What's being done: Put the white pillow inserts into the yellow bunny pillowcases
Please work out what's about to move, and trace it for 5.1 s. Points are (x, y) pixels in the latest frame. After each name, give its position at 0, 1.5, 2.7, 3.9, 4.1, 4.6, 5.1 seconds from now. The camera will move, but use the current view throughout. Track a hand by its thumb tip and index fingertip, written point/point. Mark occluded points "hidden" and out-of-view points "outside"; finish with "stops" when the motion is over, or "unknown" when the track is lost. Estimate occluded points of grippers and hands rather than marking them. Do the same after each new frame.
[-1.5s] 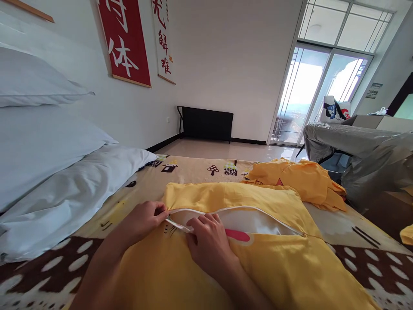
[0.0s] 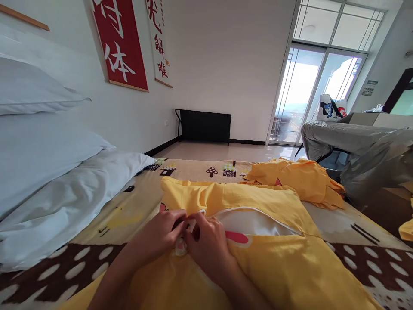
left hand: (190, 221)/(179, 235) (186, 222)/(176, 236) (183, 226)/(181, 238) (178, 228)/(179, 233) (176, 227)/(177, 232) (171, 220)/(172, 225) (171, 218)/(171, 223)
right hand: (189, 231)/(187, 222) (191, 229)/(186, 241) (184, 232)/(186, 235) (193, 231)/(191, 241) (192, 232)/(192, 242) (189, 233)/(187, 238) (207, 228)/(206, 234)

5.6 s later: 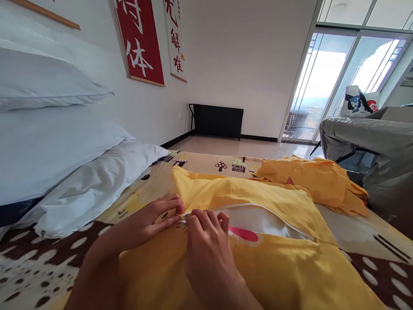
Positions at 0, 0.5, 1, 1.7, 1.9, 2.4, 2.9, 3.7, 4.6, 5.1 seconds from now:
pillow in yellow bunny pillowcase: (241, 245) (237, 245) (238, 244) (238, 243) (238, 243) (236, 244) (236, 244) (238, 244) (225, 253) (228, 235)
left hand: (182, 215)/(179, 222) (185, 225)/(180, 233) (187, 226)/(185, 228) (190, 224)/(183, 231) (181, 220)/(174, 228) (200, 219)/(202, 218) (201, 220)/(203, 220) (203, 223)/(204, 227) (183, 199)/(188, 203) (187, 188)/(190, 187)
right hand: (194, 236)/(186, 230) (191, 228)/(188, 233) (196, 226)/(193, 234) (199, 224)/(197, 230) (205, 221)/(203, 227) (215, 215)/(211, 223) (218, 222)/(211, 230) (223, 225)/(218, 232) (273, 242)/(277, 247) (289, 205)/(285, 201)

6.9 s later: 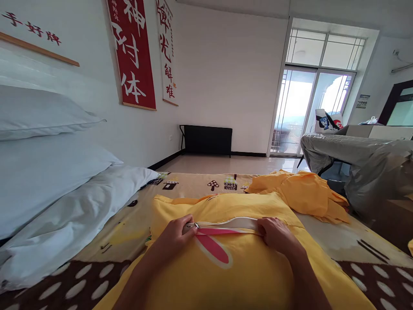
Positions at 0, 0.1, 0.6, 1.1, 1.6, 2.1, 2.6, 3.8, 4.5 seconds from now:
pillow in yellow bunny pillowcase: (226, 251) (226, 251) (226, 252) (227, 253) (225, 254) (224, 256) (225, 260) (223, 259) (220, 260)
left hand: (196, 226)/(188, 232) (197, 227)/(188, 233) (196, 226)/(186, 232) (196, 227)/(186, 234) (195, 228)/(186, 234) (190, 237)/(190, 236) (198, 243)/(194, 248) (197, 235)/(184, 239) (196, 233)/(186, 247)
right hand: (269, 236)/(264, 237) (274, 239)/(270, 239) (273, 232)/(271, 235) (249, 242)/(236, 240) (243, 239)/(241, 246) (209, 260)/(197, 244) (206, 254)/(202, 252) (245, 223)/(244, 231) (259, 219)/(259, 225)

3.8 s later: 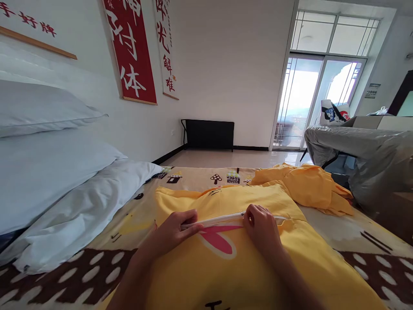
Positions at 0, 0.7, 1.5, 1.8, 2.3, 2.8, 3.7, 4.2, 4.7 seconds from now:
pillow in yellow bunny pillowcase: (227, 248) (224, 249) (239, 246) (240, 246) (236, 246) (231, 246) stops
left hand: (201, 226)/(188, 230) (200, 224)/(190, 237) (281, 225)/(283, 221) (278, 218)/(277, 211) (270, 220)/(270, 221) (271, 223)/(271, 223) stops
right hand: (248, 215)/(247, 222) (262, 211)/(262, 217) (282, 214)/(280, 218) (283, 214)/(279, 217) (288, 214)/(285, 217) (295, 218)/(295, 223) (297, 221)/(299, 224) (298, 216)/(300, 219) (301, 223)/(295, 222)

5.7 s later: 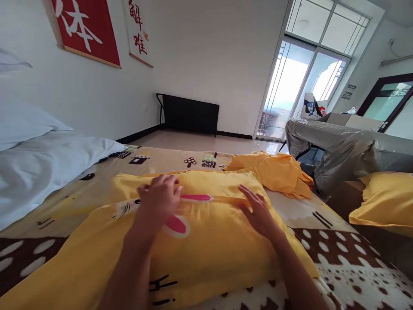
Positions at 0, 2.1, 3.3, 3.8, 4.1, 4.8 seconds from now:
pillow in yellow bunny pillowcase: (190, 232) (193, 243) (199, 251) (196, 254) (200, 248) (194, 254)
left hand: (189, 187)/(189, 182) (74, 220)/(63, 238) (194, 192)/(196, 195) (137, 206)/(142, 201) (140, 203)/(142, 200) (132, 205)/(136, 204)
right hand: (241, 205)/(238, 191) (298, 215)/(301, 223) (222, 195)/(220, 198) (263, 198)/(261, 199) (273, 196)/(271, 194) (246, 203)/(243, 198)

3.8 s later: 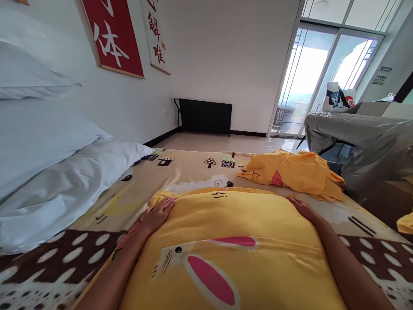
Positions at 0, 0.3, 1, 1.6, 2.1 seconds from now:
pillow in yellow bunny pillowcase: (226, 251) (230, 247) (225, 252) (227, 262) (227, 244)
left hand: (171, 203)/(173, 199) (173, 201)/(173, 198) (166, 202)/(168, 201) (156, 204)/(147, 216) unknown
right hand: (290, 198)/(286, 199) (301, 197)/(297, 194) (273, 204)/(268, 198) (330, 229)/(323, 240) (343, 210)/(334, 211)

